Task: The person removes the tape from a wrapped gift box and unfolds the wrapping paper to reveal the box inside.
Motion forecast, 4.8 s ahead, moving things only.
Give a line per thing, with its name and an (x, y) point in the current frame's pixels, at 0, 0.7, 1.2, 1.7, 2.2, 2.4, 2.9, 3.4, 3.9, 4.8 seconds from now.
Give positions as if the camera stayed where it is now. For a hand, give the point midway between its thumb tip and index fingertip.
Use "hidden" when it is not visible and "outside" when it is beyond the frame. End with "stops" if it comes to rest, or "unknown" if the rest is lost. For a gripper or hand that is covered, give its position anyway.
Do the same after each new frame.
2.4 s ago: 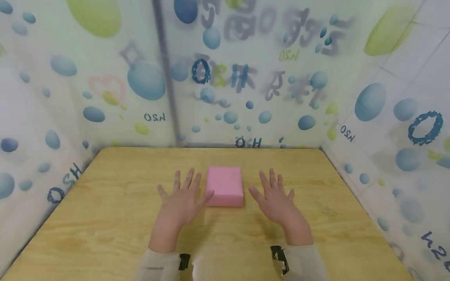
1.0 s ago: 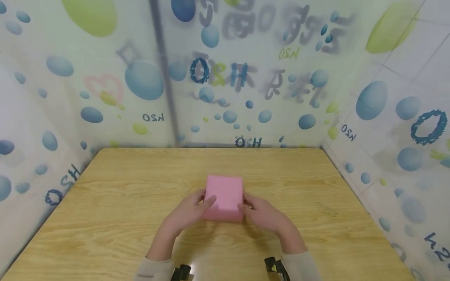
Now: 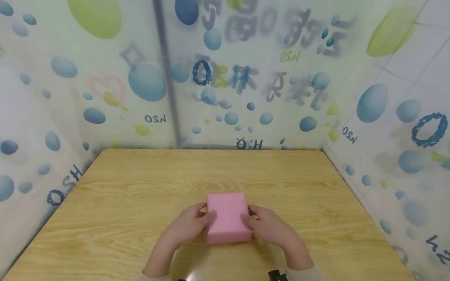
gift box: (228, 217) (229, 216) (230, 213) (230, 214) (226, 212) (225, 210) (224, 206) (227, 204) stops
pink wrapping paper: (228, 217) (229, 216) (230, 213) (230, 214) (226, 212) (225, 210) (224, 206) (227, 204) stops
left hand: (207, 207) (209, 205) (209, 200) (210, 197) (210, 197) (208, 197) (206, 198) (208, 197) (211, 191) (210, 190)
right hand: (241, 211) (241, 209) (240, 205) (239, 201) (230, 214) (229, 215) (235, 212) (240, 204) (244, 195) (242, 191)

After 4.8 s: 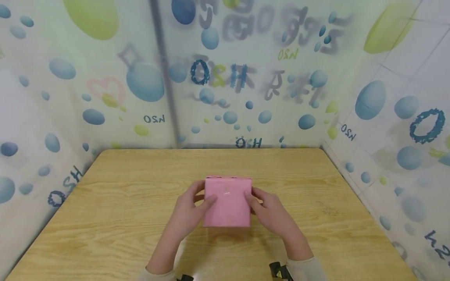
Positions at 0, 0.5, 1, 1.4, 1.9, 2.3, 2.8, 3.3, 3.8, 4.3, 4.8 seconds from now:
gift box: (228, 202) (227, 207) (228, 212) (228, 212) (228, 211) (228, 212) (227, 206) (227, 208) (226, 213) (227, 213) (228, 209)
pink wrapping paper: (228, 202) (227, 207) (228, 212) (228, 212) (228, 211) (228, 212) (227, 206) (227, 208) (226, 213) (227, 213) (228, 209)
left hand: (209, 189) (210, 197) (213, 202) (210, 200) (209, 199) (209, 199) (208, 206) (210, 209) (212, 206) (215, 210) (214, 205)
right hand: (241, 190) (239, 195) (237, 201) (236, 203) (237, 204) (236, 203) (236, 199) (228, 201) (226, 207) (226, 207) (228, 202)

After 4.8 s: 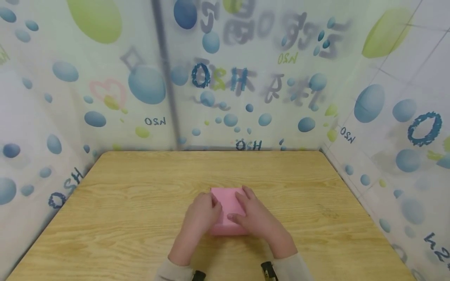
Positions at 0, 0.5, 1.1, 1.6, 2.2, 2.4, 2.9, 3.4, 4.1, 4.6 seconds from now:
left hand: (214, 207) (209, 206) (198, 207) (196, 208) (193, 209) (192, 211) (175, 217) (179, 222) (209, 230) (207, 227)

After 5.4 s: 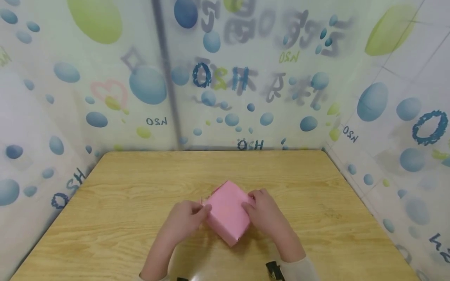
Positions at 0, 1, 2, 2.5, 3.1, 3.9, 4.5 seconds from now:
left hand: (205, 214) (214, 210) (220, 209) (215, 208) (207, 205) (199, 206) (192, 209)
right hand: (243, 200) (243, 214) (232, 205) stops

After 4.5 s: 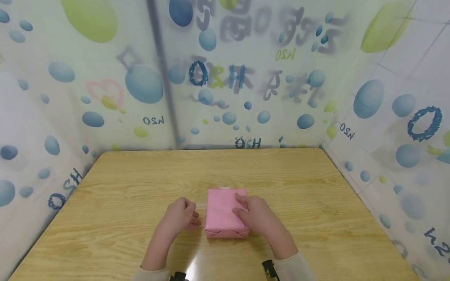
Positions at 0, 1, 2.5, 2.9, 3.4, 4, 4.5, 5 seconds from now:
left hand: (190, 207) (188, 217) (202, 203) (206, 197) (211, 211) (211, 215) (204, 210) (194, 211)
right hand: (231, 203) (230, 202) (240, 201) (234, 218) (236, 219) (230, 210) stops

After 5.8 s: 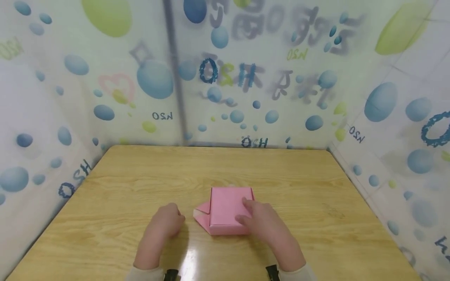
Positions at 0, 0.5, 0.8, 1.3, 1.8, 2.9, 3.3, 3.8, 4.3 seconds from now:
gift box: (231, 210) (231, 210) (232, 210) (232, 210) (232, 210) (234, 209) (233, 197) (234, 201) (234, 203)
pink wrapping paper: (229, 210) (229, 210) (230, 207) (232, 200) (231, 194) (230, 195) (230, 188) (231, 196) (237, 233)
left hand: (176, 222) (206, 202) (216, 196) (209, 168) (204, 171) (222, 208) (222, 195) (222, 196) (211, 264)
right hand: (236, 208) (236, 206) (238, 191) (247, 158) (245, 165) (242, 199) (242, 186) (244, 187) (262, 260)

